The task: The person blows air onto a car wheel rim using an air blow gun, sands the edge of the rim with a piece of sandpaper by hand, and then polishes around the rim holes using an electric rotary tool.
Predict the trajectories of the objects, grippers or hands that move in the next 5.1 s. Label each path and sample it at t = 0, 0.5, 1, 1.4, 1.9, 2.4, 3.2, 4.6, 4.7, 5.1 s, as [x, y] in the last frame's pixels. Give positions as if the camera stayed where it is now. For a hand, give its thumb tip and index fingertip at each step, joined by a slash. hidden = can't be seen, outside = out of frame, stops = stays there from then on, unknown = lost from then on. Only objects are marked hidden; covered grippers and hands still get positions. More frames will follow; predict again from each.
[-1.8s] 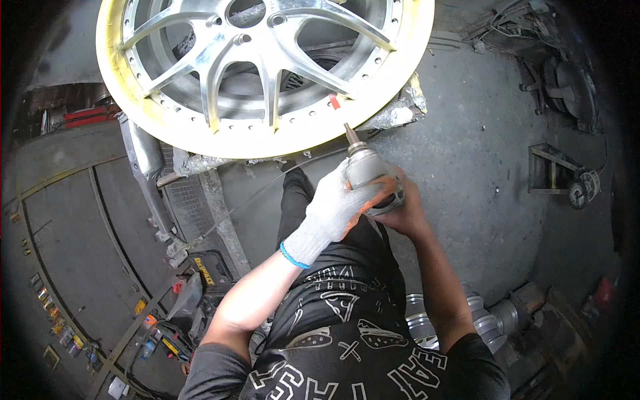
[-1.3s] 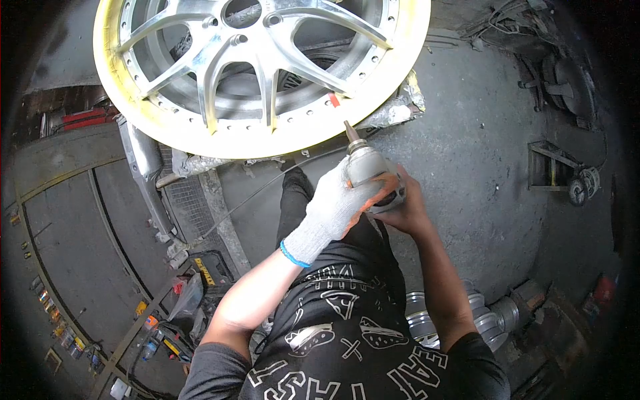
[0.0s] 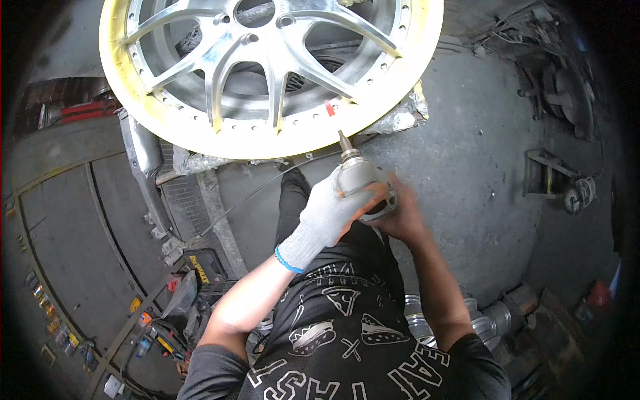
grey electric rotary tool with red tip: [361, 180] [349, 184] [332, 190] [323, 193] [316, 191] [314, 192] [322, 196] [352, 189] [348, 189] [324, 192]
left hand: [362, 193]/[361, 175] [354, 198]/[353, 177] [336, 200]/[334, 180] [327, 205]/[324, 182] [321, 204]/[318, 184] [316, 203]/[313, 184] [323, 208]/[318, 190] [357, 202]/[351, 177] [354, 201]/[349, 178] [337, 202]/[334, 185]
right hand: [360, 218]/[372, 178] [348, 223]/[359, 181] [334, 226]/[346, 183] [324, 225]/[337, 187] [320, 226]/[332, 185] [319, 227]/[331, 185] [323, 227]/[335, 189] [350, 226]/[363, 184] [347, 226]/[361, 183] [330, 222]/[340, 185]

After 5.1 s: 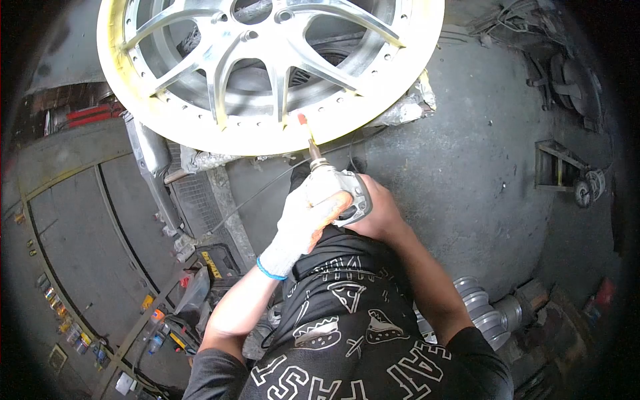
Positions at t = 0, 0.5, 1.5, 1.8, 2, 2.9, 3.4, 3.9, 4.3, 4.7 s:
grey electric rotary tool with red tip: [331, 186] [368, 173] [330, 186] [327, 185] [348, 180] [378, 171] [375, 174] [367, 176] [354, 178] [346, 193]
left hand: [344, 197]/[341, 179] [369, 184]/[365, 161] [339, 195]/[335, 176] [337, 196]/[334, 183] [357, 191]/[353, 170] [385, 192]/[379, 167] [384, 185]/[375, 168] [374, 183]/[368, 164] [364, 190]/[357, 174] [326, 198]/[325, 181]
right hand: [338, 217]/[347, 179] [366, 212]/[379, 171] [333, 218]/[346, 178] [330, 217]/[343, 178] [347, 215]/[361, 176] [372, 209]/[385, 171] [369, 214]/[384, 171] [361, 213]/[374, 173] [353, 216]/[365, 176] [346, 229]/[358, 184]

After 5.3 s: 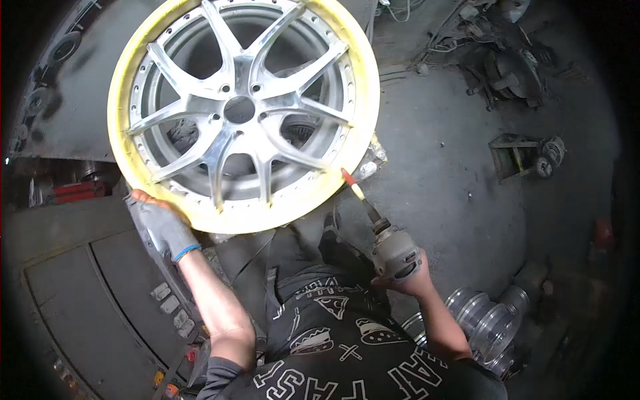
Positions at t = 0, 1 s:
grey electric rotary tool with red tip: [393, 248] [336, 240]
silver wheel rim with yellow taped edge: [242, 112] [251, 122]
left hand: [138, 193]/[142, 182] [336, 248]/[331, 236]
right hand: [372, 285]/[385, 248] [337, 264]/[343, 232]

